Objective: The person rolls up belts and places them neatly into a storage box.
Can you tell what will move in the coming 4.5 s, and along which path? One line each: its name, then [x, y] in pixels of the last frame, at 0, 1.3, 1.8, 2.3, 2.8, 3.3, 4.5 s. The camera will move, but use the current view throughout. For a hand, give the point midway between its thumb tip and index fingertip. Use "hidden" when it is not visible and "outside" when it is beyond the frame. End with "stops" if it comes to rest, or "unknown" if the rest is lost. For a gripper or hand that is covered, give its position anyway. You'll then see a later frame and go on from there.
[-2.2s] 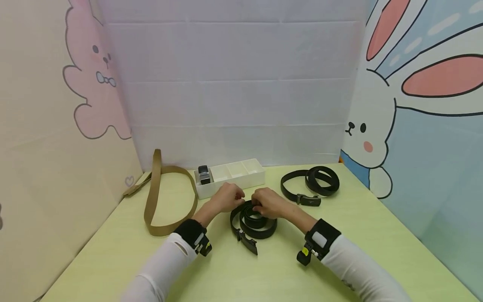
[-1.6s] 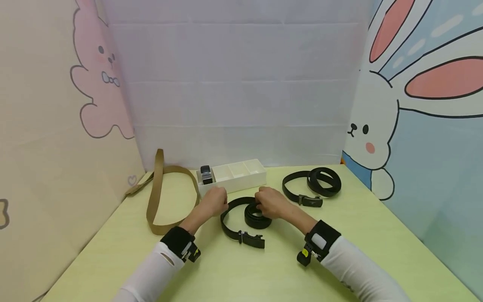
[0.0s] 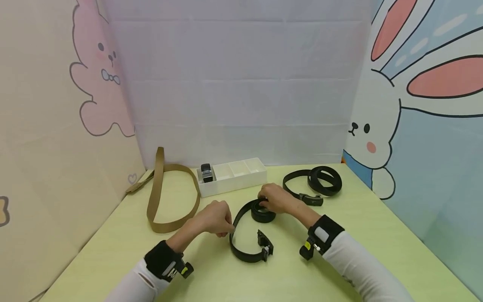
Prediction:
black belt with dark buckle: [260, 216] [256, 221] [254, 222] [251, 225] stops
left hand: [230, 232] [251, 207] [246, 209] [243, 214] [242, 215] [243, 215] [248, 219]
right hand: [259, 204] [260, 210] [275, 233] [284, 207] [266, 198] [277, 227] [261, 212]

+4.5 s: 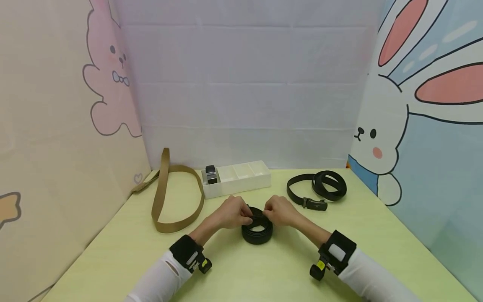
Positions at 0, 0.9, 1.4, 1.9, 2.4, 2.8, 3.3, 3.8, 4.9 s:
black belt with dark buckle: [257, 229] [257, 230] [256, 230] [257, 227] [258, 229] [258, 226] [259, 198] [260, 190] [246, 182]
left hand: [251, 220] [251, 219] [251, 219] [249, 217] [250, 219] [249, 214] [251, 183] [252, 186] [243, 183]
right hand: [264, 215] [263, 221] [264, 219] [264, 216] [258, 217] [258, 214] [263, 186] [267, 178] [250, 182]

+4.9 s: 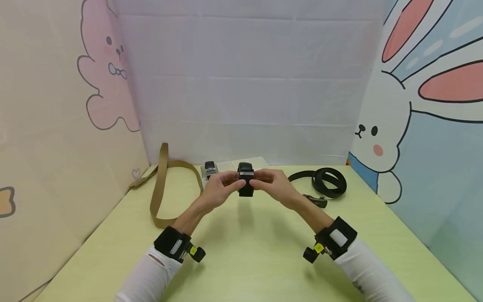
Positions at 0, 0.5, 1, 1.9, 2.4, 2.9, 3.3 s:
black belt with dark buckle: [246, 180] [237, 164] [228, 158] [228, 169] [229, 169] [229, 170] [225, 165]
left hand: [243, 181] [236, 165] [225, 155] [226, 173] [226, 172] [226, 172] [250, 171]
right hand: [250, 179] [241, 163] [230, 159] [230, 170] [231, 168] [234, 169] [268, 176]

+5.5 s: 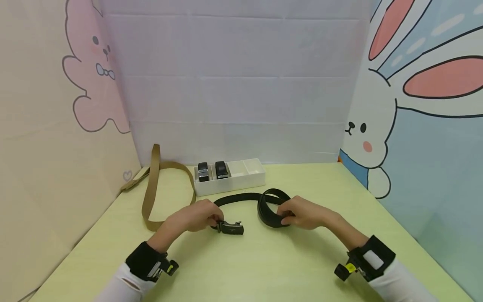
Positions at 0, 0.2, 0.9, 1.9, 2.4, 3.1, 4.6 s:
black belt with metal buckle: [268, 210] [267, 213] [262, 203] [254, 223] [255, 227] [250, 226] [248, 227]
left hand: [216, 225] [209, 222] [235, 207] [230, 226] [252, 231] [248, 234] [244, 236]
right hand: [281, 223] [281, 225] [284, 209] [268, 224] [264, 228] [263, 237] [264, 235]

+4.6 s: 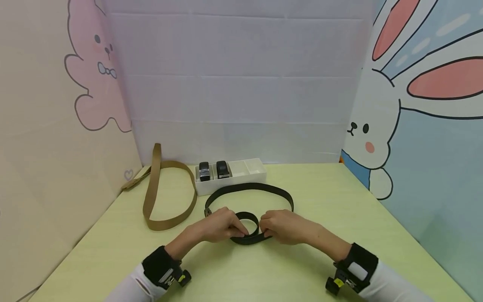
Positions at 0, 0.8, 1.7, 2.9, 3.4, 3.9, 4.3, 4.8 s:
black belt with metal buckle: [250, 227] [251, 231] [251, 234] [253, 227] [254, 221] [250, 219] [248, 213] [252, 219]
left hand: [245, 236] [246, 238] [247, 243] [252, 234] [217, 227] [247, 253] [258, 241] [251, 227]
right hand: [266, 235] [283, 224] [298, 213] [257, 236] [263, 229] [259, 224] [255, 225] [255, 225]

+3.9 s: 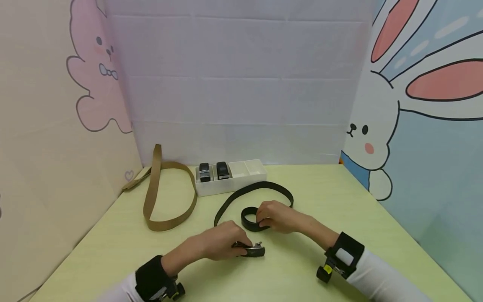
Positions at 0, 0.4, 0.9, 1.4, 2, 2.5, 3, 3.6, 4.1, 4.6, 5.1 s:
black belt with metal buckle: [251, 219] [248, 213] [252, 219] [249, 221] [249, 226] [249, 226] [248, 227] [248, 228] [248, 229] [247, 230] [243, 232]
left hand: [248, 253] [258, 241] [252, 228] [250, 228] [244, 232] [243, 234] [243, 234] [243, 235] [240, 237] stops
right hand: [259, 225] [255, 225] [255, 225] [252, 238] [273, 238] [292, 209] [280, 218] [271, 235] [305, 215] [301, 214] [253, 247]

